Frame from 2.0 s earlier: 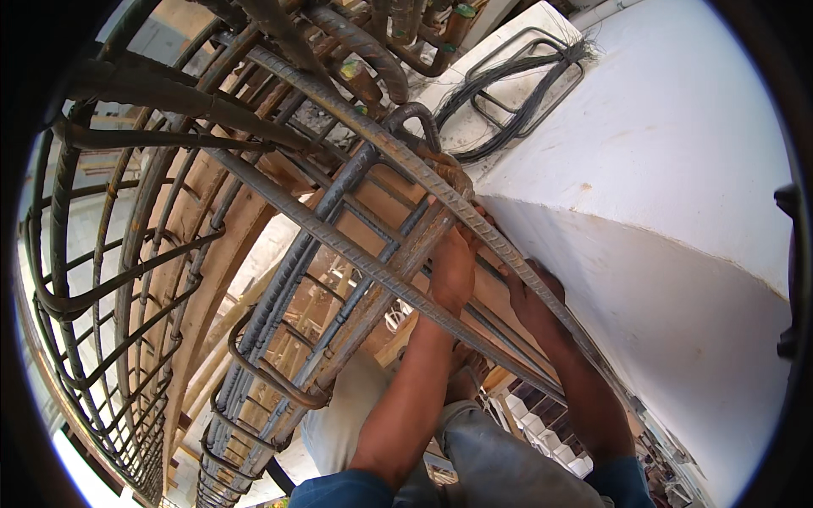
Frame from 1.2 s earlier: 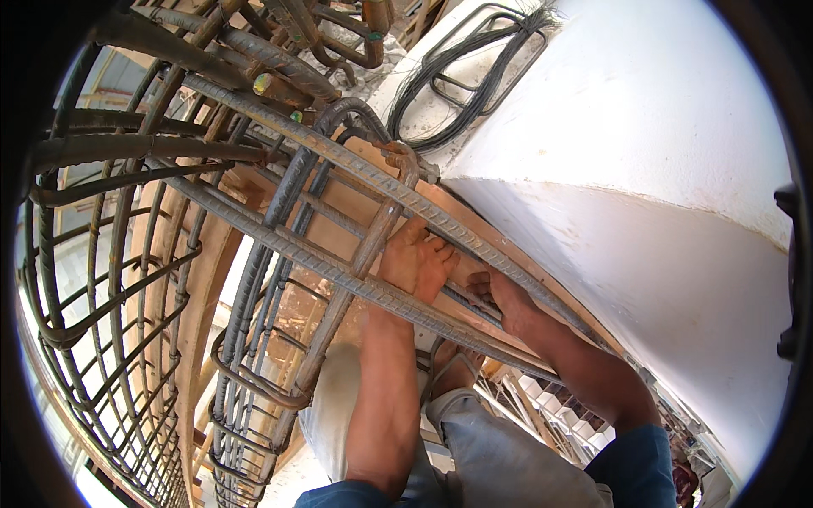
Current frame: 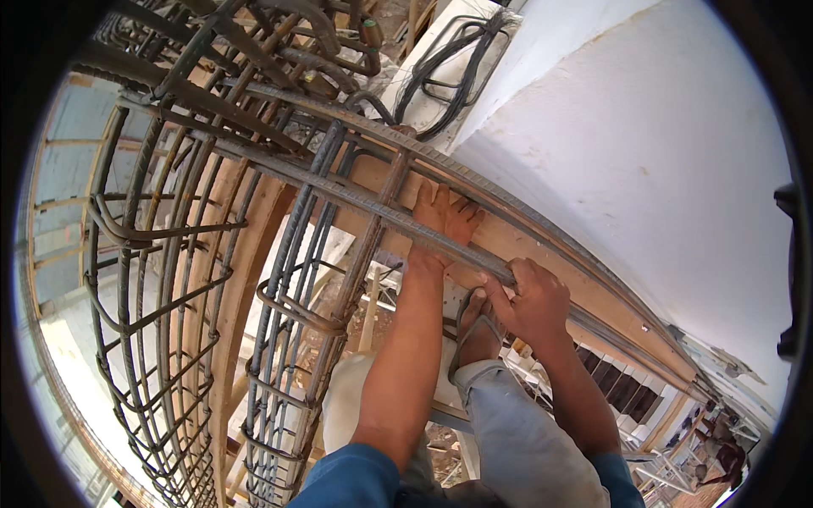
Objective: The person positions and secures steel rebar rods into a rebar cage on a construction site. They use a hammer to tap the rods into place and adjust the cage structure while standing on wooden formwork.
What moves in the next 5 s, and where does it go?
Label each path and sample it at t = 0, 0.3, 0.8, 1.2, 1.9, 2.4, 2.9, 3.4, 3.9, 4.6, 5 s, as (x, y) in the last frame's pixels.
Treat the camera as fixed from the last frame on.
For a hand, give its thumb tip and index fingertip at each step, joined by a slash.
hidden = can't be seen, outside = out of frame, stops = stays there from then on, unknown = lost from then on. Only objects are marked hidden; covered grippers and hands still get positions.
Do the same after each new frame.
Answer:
coiled bundle of black tie wire: (447, 76) (447, 76) (447, 76) (447, 76) (447, 76) (447, 76) (447, 76) (447, 76) (453, 59) (492, 2) outside
left hand: (424, 175)/(457, 178) (420, 172)/(445, 179) (425, 176)/(450, 176) (418, 165)/(457, 168) (412, 198)/(447, 193) (321, 299)/(293, 284) (328, 286)/(345, 298) (331, 308)/(346, 339) (336, 313)/(351, 337) (340, 297)/(353, 319) (337, 291)/(359, 304)
right hand: (485, 275)/(511, 276) (487, 262)/(506, 265) (490, 264)/(502, 261) (488, 264)/(500, 267) (487, 256)/(499, 256) (488, 243)/(501, 243) (452, 209)/(461, 192) (400, 94)/(410, 102) (398, 89)/(411, 102) (448, 30)/(456, 48) (413, 17)/(430, 21)

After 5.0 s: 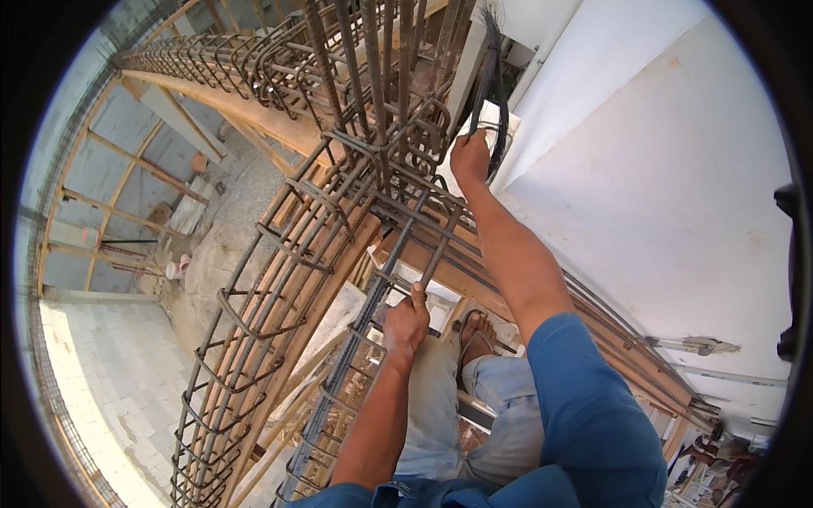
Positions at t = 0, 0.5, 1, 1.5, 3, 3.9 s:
coiled bundle of black tie wire: (489, 102) (492, 133) (551, 136) (654, 305) (457, 337) (419, 362)
left hand: (417, 284)/(419, 306) (421, 285)/(417, 315) (425, 281)/(408, 302) (425, 282)/(406, 293) (385, 346)/(383, 337) (364, 315)/(386, 307)
right hand: (464, 137)/(472, 140) (492, 124)/(481, 131) (535, 112)/(526, 138) (535, 284)/(498, 290) (396, 244)/(377, 288) (394, 374)/(409, 363)

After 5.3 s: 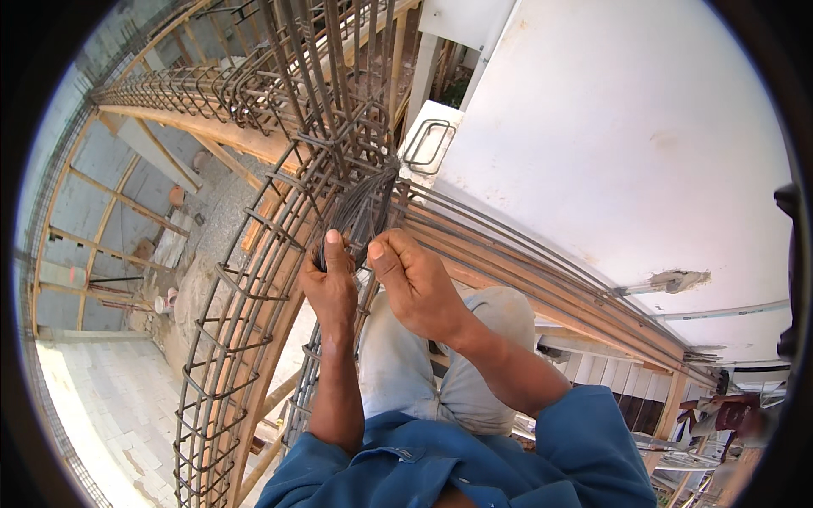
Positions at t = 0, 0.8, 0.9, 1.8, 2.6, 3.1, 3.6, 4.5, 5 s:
coiled bundle of black tie wire: (360, 213) (371, 122) (379, 115) (412, 146) (397, 142) (406, 142) (425, 160) (425, 153) (425, 153)
thin strand of tie wire: hidden (498, 370) (516, 385) (533, 353) hidden hidden hidden (541, 211) (515, 302)
left hand: (330, 234)/(345, 245) (341, 125)/(356, 142) (358, 106)/(368, 123) (390, 151)/(396, 158) (425, 173)/(418, 171) (423, 161)/(420, 160) (422, 203)/(417, 204) (530, 222)/(523, 227) (480, 289)/(449, 283)
right hand: (375, 254)/(374, 269) (576, 488)/(566, 482) (632, 476)/(619, 476) (738, 380)/(725, 393) (712, 314)/(699, 314) (680, 288)/(670, 288) (664, 278)/(654, 282) (565, 217)/(564, 214) (541, 318)/(552, 346)

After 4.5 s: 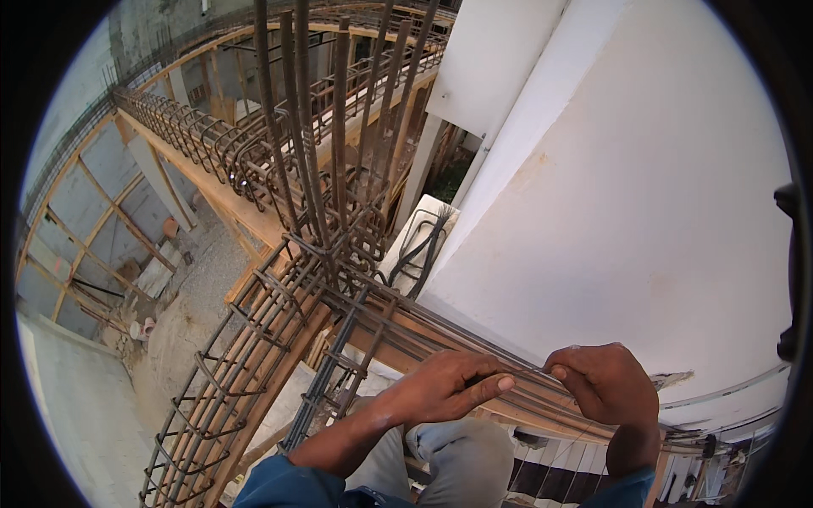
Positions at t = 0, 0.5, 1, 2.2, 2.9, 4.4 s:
thin strand of tie wire: (528, 371) (491, 447) (419, 415) (309, 421) (299, 437) (469, 429)
left hand: (517, 388)/(508, 380) (459, 439)/(428, 428) (377, 376)/(354, 385) (245, 389)/(274, 390) (216, 384)/(229, 373) (338, 403)/(315, 395)
right hand: (552, 378)/(551, 372) (516, 461)/(524, 480) (465, 441)/(459, 431) (329, 452)/(332, 446) (331, 467)/(327, 452) (423, 346)/(418, 345)

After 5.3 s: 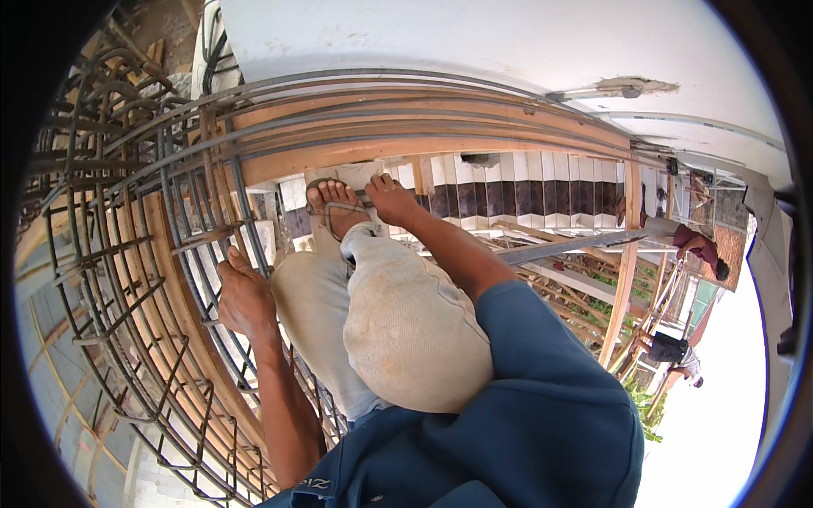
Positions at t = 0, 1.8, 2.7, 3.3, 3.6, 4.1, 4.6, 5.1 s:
steel pincer pliers: (366, 199) (394, 116) (400, 113) (402, 108) (400, 108) (401, 97) (382, 246) (195, 318)
left hand: (234, 248)/(236, 270) (249, 259)/(252, 281) (245, 257)/(239, 280) (243, 252)/(247, 279) (243, 247)/(247, 281) (242, 262)/(241, 282) (241, 254)/(228, 273) (203, 318)/(229, 319)
right hand: (381, 205)/(372, 190) (423, 130)/(433, 110) (426, 127)/(425, 107) (427, 124)/(425, 103) (423, 124)/(424, 101) (422, 122)/(430, 97) (411, 273)/(429, 249) (249, 390)/(254, 357)

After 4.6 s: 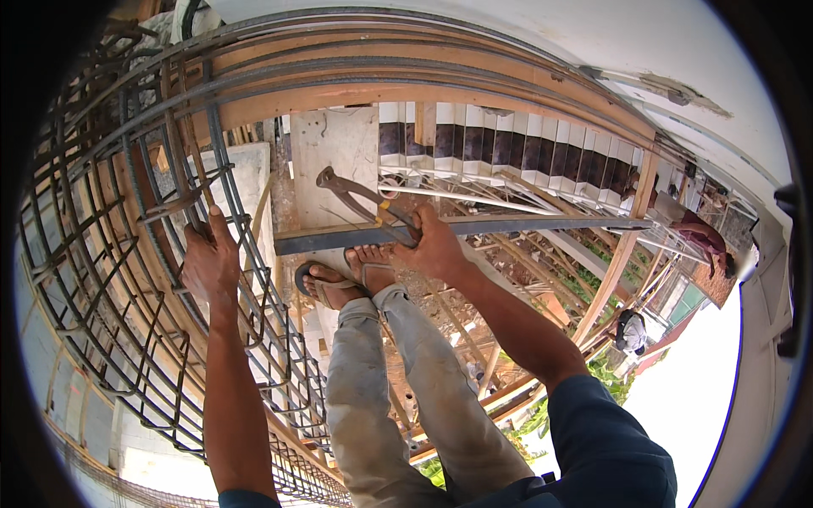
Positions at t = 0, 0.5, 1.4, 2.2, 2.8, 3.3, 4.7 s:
steel pincer pliers: (366, 206) (162, 297) (202, 233) (203, 246) (205, 240) (202, 240) (213, 236)
long dark gray metal bar: (476, 226) (476, 226) (461, 216) (527, 128) (512, 123) (518, 148) (530, 144)
left hand: (211, 214)/(200, 230) (169, 295)/(196, 292) (222, 253)/(210, 250) (217, 266)/(208, 264) (217, 265)/(202, 260) (218, 261)/(207, 265) (226, 251)/(213, 258)
right hand: (394, 238)/(417, 215) (217, 366)/(221, 332) (407, 225)/(405, 205) (484, 121)/(498, 104) (451, 106)/(462, 83) (463, 141)/(472, 123) (451, 92)/(482, 60)

